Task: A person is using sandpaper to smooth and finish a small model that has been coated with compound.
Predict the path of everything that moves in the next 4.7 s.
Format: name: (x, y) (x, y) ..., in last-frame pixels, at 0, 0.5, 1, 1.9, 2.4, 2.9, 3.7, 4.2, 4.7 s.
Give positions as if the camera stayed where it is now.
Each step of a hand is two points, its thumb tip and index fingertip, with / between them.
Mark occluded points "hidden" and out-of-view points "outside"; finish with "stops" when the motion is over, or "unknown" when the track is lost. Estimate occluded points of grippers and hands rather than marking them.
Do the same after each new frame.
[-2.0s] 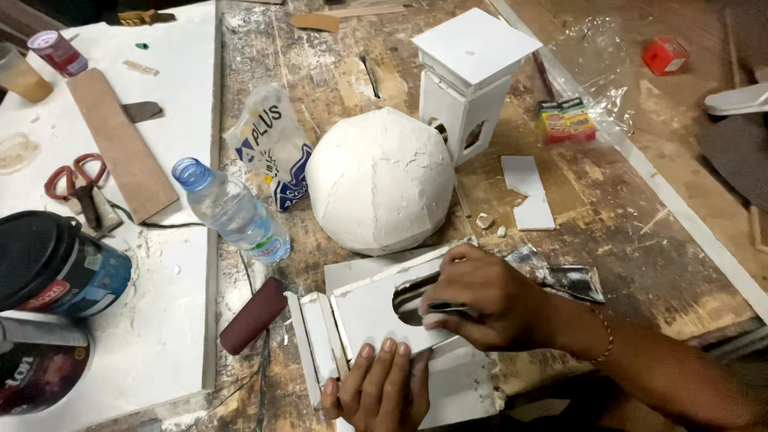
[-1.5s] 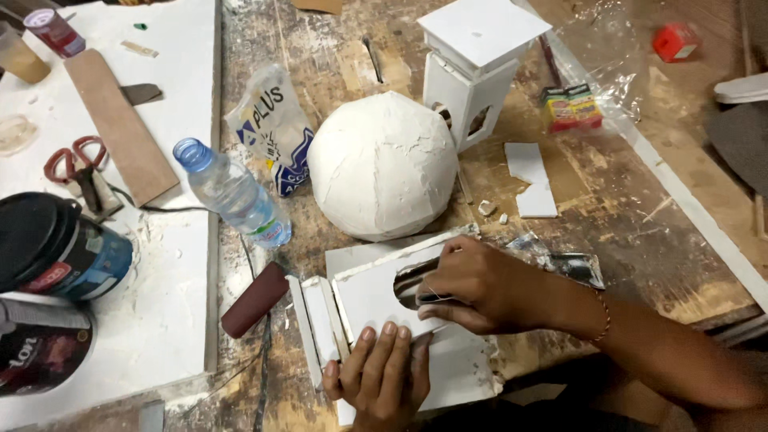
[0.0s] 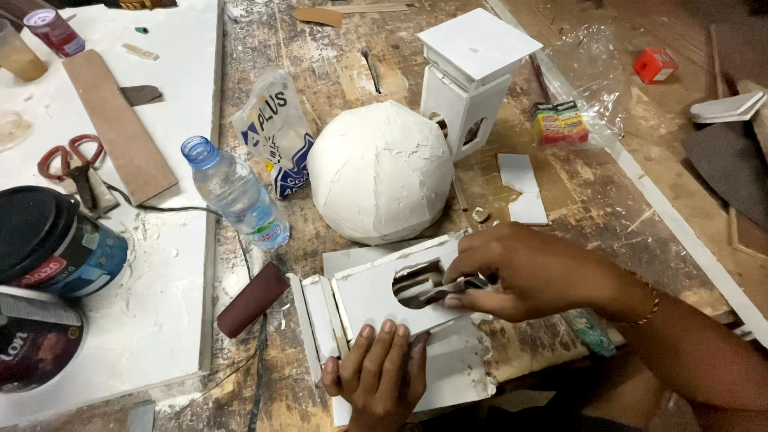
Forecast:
folded dusty sandpaper: (449, 288) (439, 290) (431, 286) (417, 288) (448, 290) (432, 291) (423, 293) (417, 294) hidden
right hand: (450, 306)/(449, 296) (431, 309)/(448, 293) (430, 305)/(445, 289) (410, 301)/(436, 294) (471, 342)/(428, 293) (460, 303)/(458, 304) (422, 315)/(438, 311) (419, 308)/(440, 311) (423, 308)/(449, 309)

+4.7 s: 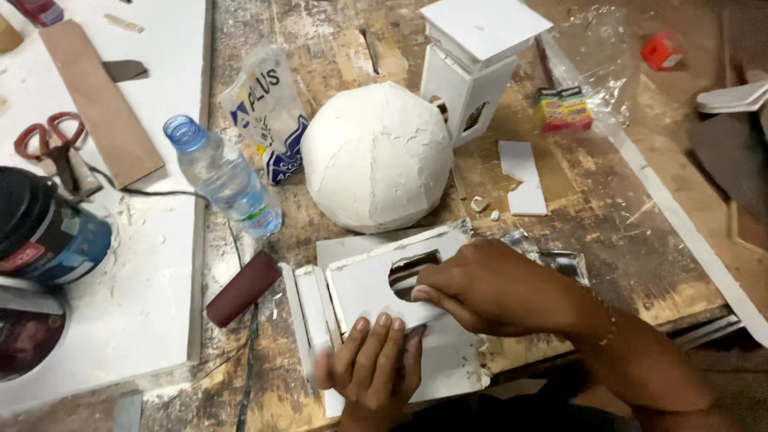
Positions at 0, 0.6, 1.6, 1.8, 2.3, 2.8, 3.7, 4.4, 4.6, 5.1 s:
white model tower with arched windows: (374, 286) (372, 292) (378, 288) (375, 287) (380, 283) (378, 285) (371, 305) (317, 319) (320, 320) (311, 319)
folded dusty sandpaper: hidden hidden hidden hidden hidden hidden (481, 273) (407, 309) (385, 360) (360, 307)
left hand: (417, 331)/(402, 320) (417, 331)/(400, 323) (418, 328)/(401, 322) (412, 330)/(397, 321) (425, 336)/(407, 327) (417, 330)/(398, 321) (285, 350)/(269, 313) (269, 322)/(207, 309) (319, 372)/(295, 349) (339, 340)/(257, 322)
right hand: (420, 299)/(446, 300) (425, 303)/(449, 307) (423, 304)/(440, 302) (419, 301)/(444, 299) (429, 308)/(442, 305) (429, 294)/(444, 300) (503, 292)/(506, 252) (410, 312)/(417, 291) (374, 345)/(373, 332) (363, 309)/(356, 299)

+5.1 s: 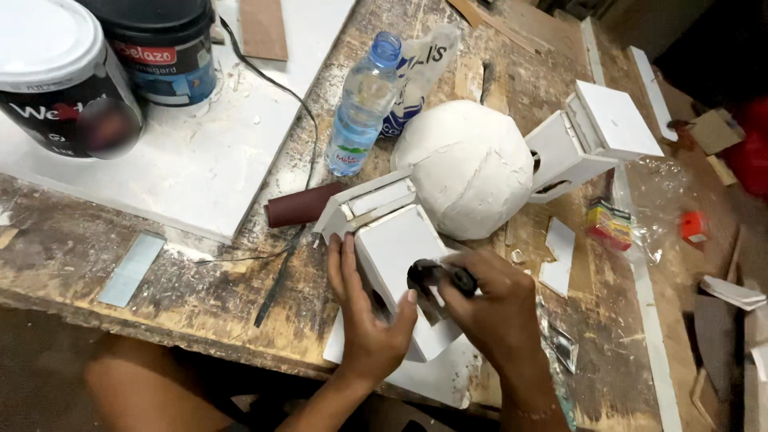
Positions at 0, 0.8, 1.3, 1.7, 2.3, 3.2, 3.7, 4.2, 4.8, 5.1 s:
white model tower with arched windows: (396, 262) (405, 265) (403, 261) (403, 262) (403, 258) (401, 257) (397, 256) (400, 251) (409, 244) (399, 256)
folded dusty sandpaper: (444, 276) (461, 256) (418, 251) (456, 276) (538, 314) (467, 292) (459, 290) (458, 281) (462, 275) (463, 293)
left hand: (409, 293)/(347, 238) (409, 295)/(351, 243) (407, 295)/(352, 240) (411, 294)/(355, 239) (412, 293)/(354, 239) (458, 361)/(411, 270) (447, 343)/(411, 267) (444, 359)/(414, 277) (449, 343)/(417, 265) (447, 345)/(414, 273)
right hand: (444, 278)/(446, 267) (475, 255)/(485, 229) (417, 257)/(452, 244) (459, 280)/(484, 277) (552, 318)/(553, 326) (470, 296)/(476, 285) (457, 291)/(461, 282) (458, 292)/(480, 302) (457, 279)/(478, 288) (449, 295)/(477, 300)

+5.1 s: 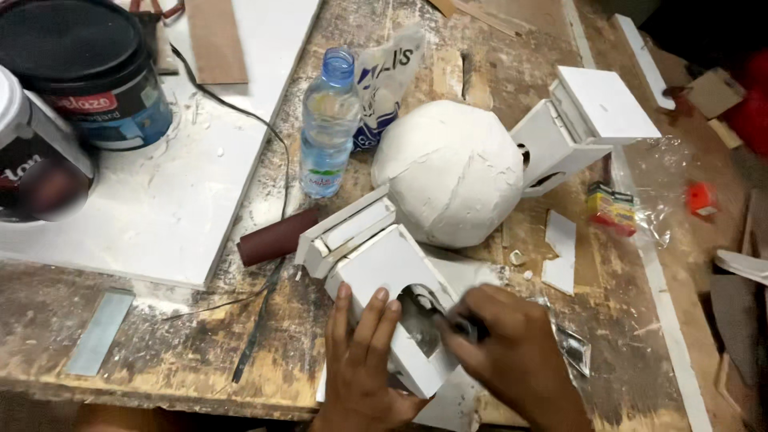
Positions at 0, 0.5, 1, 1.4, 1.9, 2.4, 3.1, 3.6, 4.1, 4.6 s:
white model tower with arched windows: (382, 286) (389, 280) (389, 277) (396, 280) (388, 284) (388, 290) (379, 270) (382, 269) (387, 268) (357, 270)
folded dusty sandpaper: (456, 319) (470, 327) (448, 297) (453, 301) (456, 318) (543, 304) (391, 345) (421, 339) (449, 333) (477, 328)
left hand: (444, 379)/(399, 305) (442, 377)/(397, 301) (442, 377)/(398, 304) (439, 394)/(404, 305) (445, 380)/(401, 299) (420, 371)/(353, 305) (332, 372)/(389, 291) (336, 362)/(395, 292) (353, 372)/(401, 299) (328, 336)/(329, 268)
right hand: (442, 322)/(472, 326) (447, 314)/(471, 325) (445, 320)/(475, 324) (456, 322)/(475, 326) (444, 312)/(463, 315) (567, 301)/(588, 282) (414, 384)/(411, 354) (404, 374)/(380, 359) (399, 365)/(391, 361) (513, 381)/(479, 337)

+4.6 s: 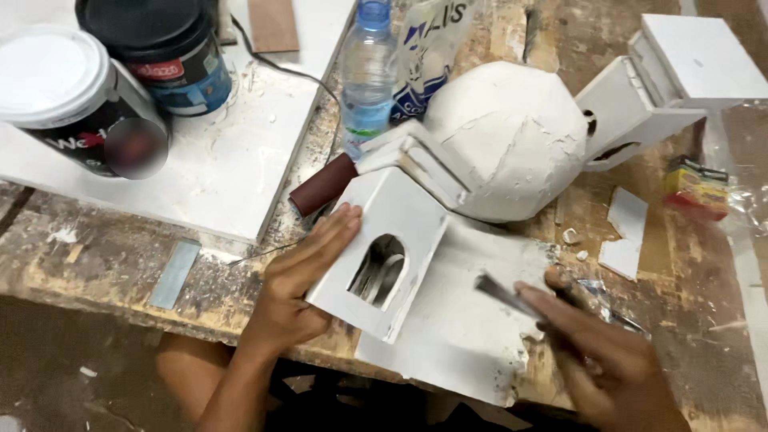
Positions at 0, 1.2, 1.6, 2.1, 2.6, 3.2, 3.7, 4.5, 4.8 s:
white model tower with arched windows: (390, 234) (440, 275) (441, 269) (440, 271) (447, 267) (451, 271) (444, 268) (441, 265) (404, 238)
folded dusty sandpaper: (510, 300) (493, 246) (421, 308) (461, 264) (552, 257) (598, 290) (486, 290) (628, 295) (644, 334)
left hand: (360, 294)/(362, 230) (399, 301)/(391, 257) (400, 299)/(391, 252) (398, 299)/(390, 255) (454, 390)/(460, 307) outside/(443, 353) (432, 357)/(375, 304) (431, 352)/(381, 296) (357, 289)/(317, 240)
right hand: (545, 356)/(511, 309) (533, 314)/(488, 280) (496, 345)/(456, 313) (476, 322)/(455, 305) (542, 276)/(561, 264) (584, 295)/(617, 296) (446, 375)/(460, 314) (647, 330)/(635, 306) (673, 352)/(657, 362)

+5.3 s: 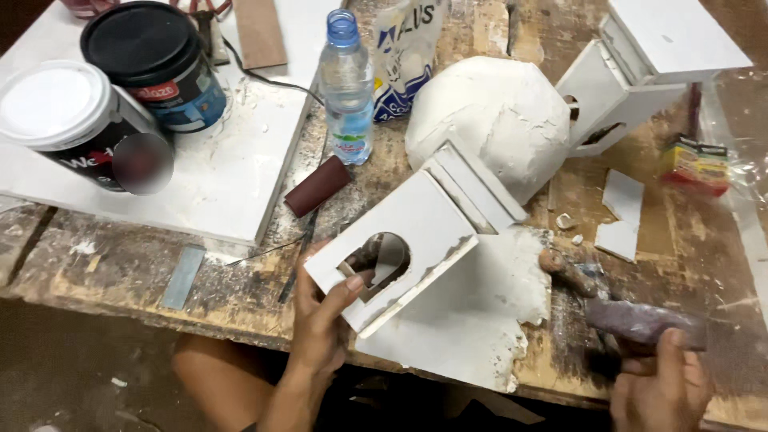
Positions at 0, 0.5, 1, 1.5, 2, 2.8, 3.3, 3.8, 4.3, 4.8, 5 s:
white model tower with arched windows: (410, 238) (432, 232) (462, 223) (481, 272) (471, 275) (479, 274) (480, 273) (481, 272) (479, 275) (482, 281) (484, 283)
folded dusty sandpaper: (644, 324) (622, 344) (532, 303) (496, 354) (430, 303) (437, 296) (436, 296) hidden hidden hidden hidden
left hand: (354, 281)/(331, 247) (380, 292)/(344, 244) (408, 296)/(350, 224) (439, 340)/(407, 254) (433, 338)/(408, 261) stops
right hand: (672, 330)/(643, 345) (661, 321)/(618, 312) (560, 293)/(526, 282) (473, 360)/(476, 333) (437, 366)/(425, 341) (434, 389)/(429, 348) (430, 395)/(430, 346) (435, 383)/(428, 336) (435, 385)/(430, 330) (435, 388)/(435, 345) (438, 387)/(426, 331)

